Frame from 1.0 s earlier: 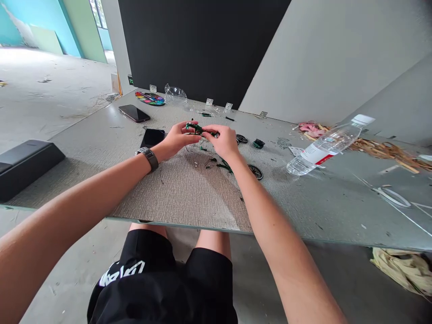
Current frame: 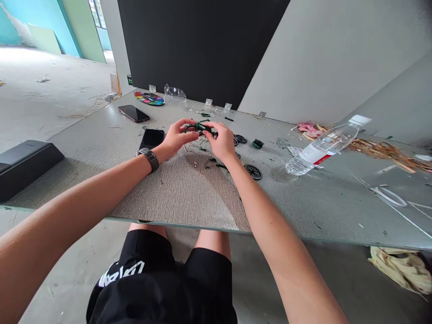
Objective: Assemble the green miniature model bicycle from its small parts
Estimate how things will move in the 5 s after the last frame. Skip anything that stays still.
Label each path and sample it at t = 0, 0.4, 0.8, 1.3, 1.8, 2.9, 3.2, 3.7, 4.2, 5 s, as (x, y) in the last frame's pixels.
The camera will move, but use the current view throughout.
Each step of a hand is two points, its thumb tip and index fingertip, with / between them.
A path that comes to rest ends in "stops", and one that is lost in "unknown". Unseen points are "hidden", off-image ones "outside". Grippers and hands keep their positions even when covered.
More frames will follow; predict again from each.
left hand: (199, 135)/(195, 125) (201, 138)/(196, 132) (200, 136)/(198, 131) (201, 138)/(196, 125) (194, 120)/(190, 126) (194, 126)/(193, 122) (200, 132)/(201, 131) (197, 131)/(199, 131) (191, 123)/(197, 130) (191, 123)/(196, 131)
right hand: (205, 131)/(202, 125) (206, 130)/(203, 125) (206, 130)/(203, 125) (205, 132)/(202, 127) (205, 133)/(197, 128) (194, 138)/(195, 131) (200, 128)/(204, 131) (209, 127)/(212, 130) (196, 136)/(196, 136) (193, 140)/(197, 140)

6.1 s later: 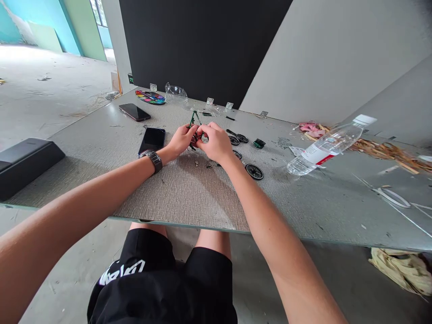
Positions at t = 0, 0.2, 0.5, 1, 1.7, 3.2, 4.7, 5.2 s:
black spoked miniature wheel: (236, 155) (236, 155) (236, 155) hidden hidden (209, 131) (204, 131) (216, 130)
small green bicycle rear rack: hidden hidden hidden hidden hidden (203, 114) (202, 121) (204, 129)
left hand: (198, 126)/(199, 133) (197, 127)/(196, 136) (197, 127)/(195, 136) (193, 126)/(197, 130) (190, 125)/(195, 127) (192, 121)/(190, 125) (195, 126)/(194, 126) (199, 129)/(200, 127)
right hand: (198, 140)/(198, 138) (198, 141)/(196, 140) (199, 141)/(195, 140) (199, 138)/(202, 131) (212, 143)/(208, 135) (205, 129)/(207, 121) (205, 127)/(210, 120) (209, 128)/(209, 128)

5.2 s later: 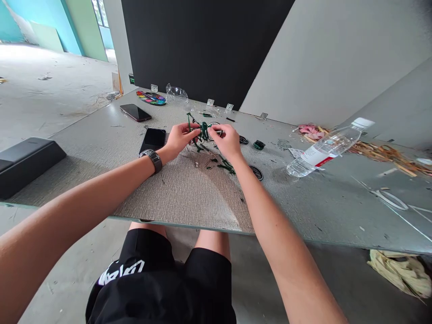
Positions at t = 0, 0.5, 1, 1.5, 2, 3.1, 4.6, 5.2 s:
black spoked miniature wheel: (216, 131) (215, 130) (218, 128) (207, 133) (206, 141) (209, 137) (209, 138) (204, 143)
small green bicycle rear rack: (205, 130) (205, 130) (203, 132) (201, 127) (199, 123) (200, 131) hidden (202, 132)
left hand: (199, 130)/(200, 128) (198, 125)/(201, 129) (195, 123)/(197, 130) (197, 125)/(197, 127) (188, 117)/(189, 121) (192, 124)/(191, 127) (184, 122)/(182, 127) (196, 126)/(191, 131)
right hand: (209, 129)/(209, 128) (210, 132)/(210, 128) (216, 127)/(213, 126) (206, 126)/(208, 128) (206, 137)/(203, 137) (198, 137)/(204, 134) (205, 136)/(206, 137) (199, 137)/(199, 141)

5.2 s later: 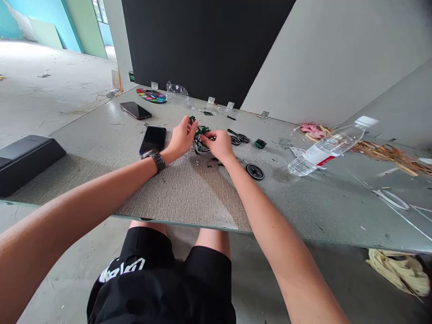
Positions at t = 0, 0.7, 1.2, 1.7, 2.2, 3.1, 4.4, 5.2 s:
green miniature bicycle frame: (198, 133) (200, 132) (198, 131) (194, 130) (195, 130) (195, 129) (193, 125) (196, 129)
black spoked miniature wheel: (205, 141) (212, 136) (215, 134) (213, 135) (211, 135) (214, 130) (208, 145) (208, 145)
small green bicycle rear rack: (203, 131) (207, 127) (210, 124) (208, 126) (205, 132) (209, 129) (198, 159) (198, 159)
left hand: (197, 125)/(192, 129) (199, 135)/(197, 128) (194, 130)/(192, 124) (190, 126)/(187, 124) (198, 124)/(193, 128) (200, 134)/(195, 126) (199, 132)/(193, 124) (197, 126)/(196, 127)
right hand: (200, 136)/(200, 140) (208, 135)/(208, 129) (210, 134)/(211, 127) (205, 135)/(205, 129) (205, 136)/(206, 126) (209, 132)/(216, 120) (206, 132)/(205, 127) (206, 130)/(207, 124)

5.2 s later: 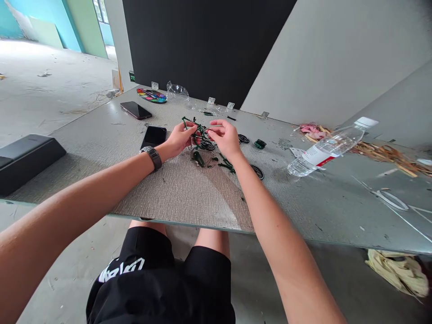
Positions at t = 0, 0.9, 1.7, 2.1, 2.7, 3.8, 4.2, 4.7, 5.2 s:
green miniature bicycle frame: (196, 130) (197, 132) (197, 134) (198, 135) (197, 134) (187, 128) (188, 128) (194, 132) (196, 134)
small green bicycle rear rack: (198, 158) (198, 158) (198, 158) (198, 158) (198, 158) (198, 156) (203, 141) (210, 128) (206, 132)
left hand: (197, 126)/(196, 127) (199, 128)/(197, 130) (200, 126)/(200, 131) (204, 127)/(203, 134) (202, 129)/(203, 134) (186, 121)/(187, 123) (187, 122)/(188, 123) (195, 126)/(196, 129) (203, 131)/(203, 134)
right hand: (206, 130)/(207, 124) (207, 130)/(207, 129) (207, 133)/(206, 127) (207, 134)/(209, 128) (208, 134)/(210, 129) (195, 156)/(197, 153) (203, 139)/(199, 136) (210, 124)/(205, 125) (206, 125)/(204, 129)

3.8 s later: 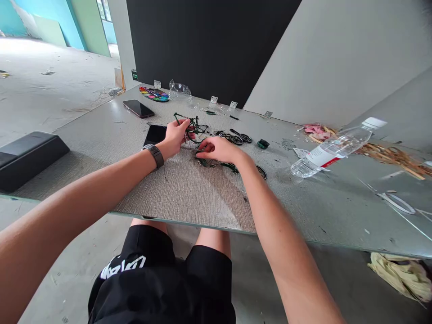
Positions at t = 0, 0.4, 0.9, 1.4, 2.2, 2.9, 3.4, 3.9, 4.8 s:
green miniature bicycle frame: (190, 127) (190, 126) (196, 131) (199, 133) (200, 134) (198, 134) (200, 133) (200, 133) (198, 127)
small green bicycle rear rack: (200, 156) (206, 140) (213, 127) (209, 131) (209, 132) (207, 132) (207, 133) (206, 133) (206, 128)
left hand: (189, 120)/(189, 122) (190, 121)/(190, 122) (198, 125)/(198, 128) (205, 130)/(206, 133) (209, 130)/(205, 134) (212, 136)/(211, 132) (208, 136)/(211, 129) (207, 138)/(209, 132) (207, 132)/(202, 124)
right hand: (197, 156)/(200, 153) (205, 138)/(202, 135) (213, 123)/(208, 124) (209, 125)/(207, 128) (208, 127)/(207, 129) (208, 131)/(210, 128) (210, 134)/(213, 128) (209, 134)/(211, 130) (207, 130)/(211, 128)

